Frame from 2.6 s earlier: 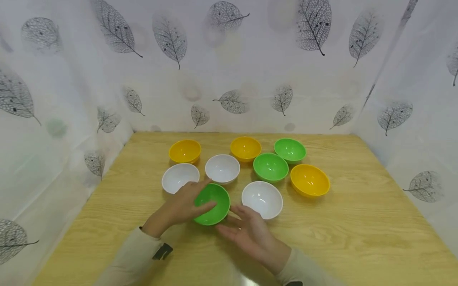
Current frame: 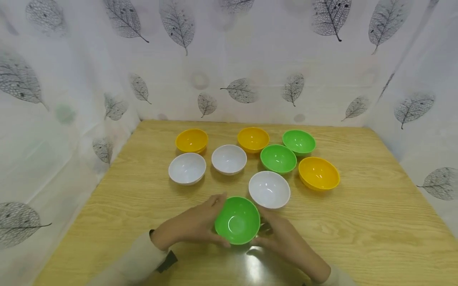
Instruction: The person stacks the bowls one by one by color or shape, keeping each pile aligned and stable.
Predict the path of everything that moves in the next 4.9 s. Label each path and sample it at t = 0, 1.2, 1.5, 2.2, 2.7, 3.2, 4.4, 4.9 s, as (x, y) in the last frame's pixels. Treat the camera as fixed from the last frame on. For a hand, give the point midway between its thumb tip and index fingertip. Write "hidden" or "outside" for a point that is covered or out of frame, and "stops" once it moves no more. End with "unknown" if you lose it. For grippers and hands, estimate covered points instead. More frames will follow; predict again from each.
left hand: (228, 214) (242, 129) (244, 131) (258, 143) (267, 148) (263, 147) (269, 150) (268, 150)
right hand: (249, 222) (321, 157) (320, 152) (313, 151) (306, 151) (303, 148) (299, 150) (300, 150)

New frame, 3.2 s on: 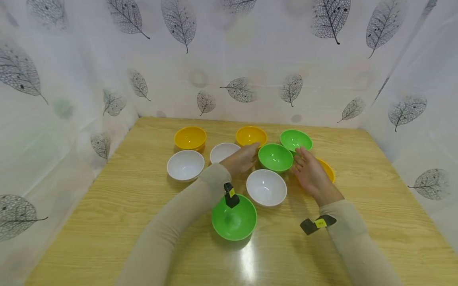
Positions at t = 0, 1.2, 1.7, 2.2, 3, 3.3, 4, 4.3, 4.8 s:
green plastic bowl: (276, 158) (276, 159) (275, 157) (273, 156) (274, 150) (277, 150) (283, 146) (280, 146) (274, 150)
right hand: (301, 147) (297, 149) (298, 149) (297, 152) (292, 155) (293, 155) (300, 151) (299, 151) (295, 152)

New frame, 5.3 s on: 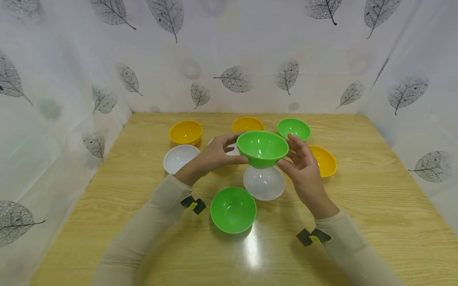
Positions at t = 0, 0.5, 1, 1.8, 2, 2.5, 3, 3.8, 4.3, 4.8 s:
green plastic bowl: (263, 149) (256, 149) (250, 156) (244, 175) (242, 179) (239, 194) (237, 203) (234, 209) stops
left hand: (249, 145) (241, 148) (234, 153) (227, 173) (226, 178) (225, 193) (224, 201) (222, 207) stops
right hand: (283, 148) (274, 152) (269, 159) (262, 176) (261, 181) (256, 194) (252, 204) (250, 210) stops

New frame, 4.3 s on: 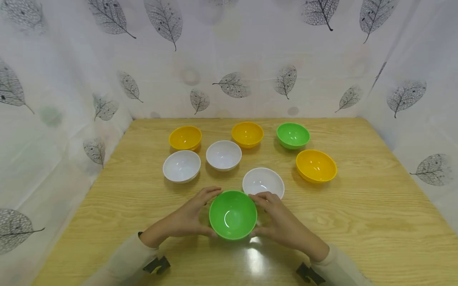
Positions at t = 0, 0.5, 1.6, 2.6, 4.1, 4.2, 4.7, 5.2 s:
left hand: (219, 213) (219, 213) (216, 208) (233, 142) (270, 102) (269, 101) (274, 109) (279, 115)
right hand: (249, 216) (247, 218) (251, 212) (292, 165) (340, 138) (344, 137) (348, 135) (345, 132)

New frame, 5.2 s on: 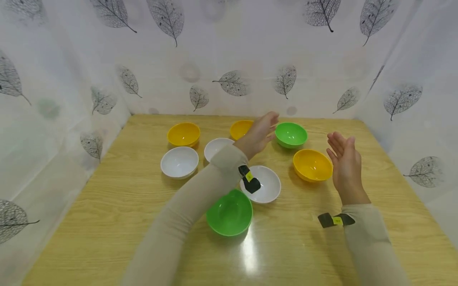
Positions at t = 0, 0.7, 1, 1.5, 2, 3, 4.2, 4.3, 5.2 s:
left hand: (278, 114) (275, 115) (271, 114) (266, 119) (264, 120) (271, 122) (271, 120) (271, 120) (281, 117)
right hand: (343, 133) (337, 129) (332, 128) (326, 128) (323, 128) (318, 126) (303, 131) stops

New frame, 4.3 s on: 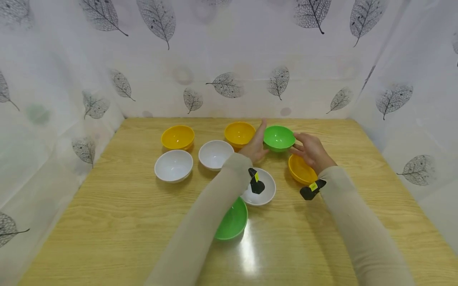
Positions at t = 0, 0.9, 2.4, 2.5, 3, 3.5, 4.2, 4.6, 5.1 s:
green plastic bowl: (279, 138) (282, 132) (287, 122) (287, 122) (277, 127) (269, 135) (244, 168) (238, 182) (228, 200)
left hand: (264, 122) (274, 118) (272, 113) (271, 114) (263, 117) (254, 127) (227, 165) (221, 182) (214, 201)
right hand: (296, 133) (296, 131) (299, 123) (300, 124) (294, 126) (285, 136) (261, 170) (253, 185) (243, 202)

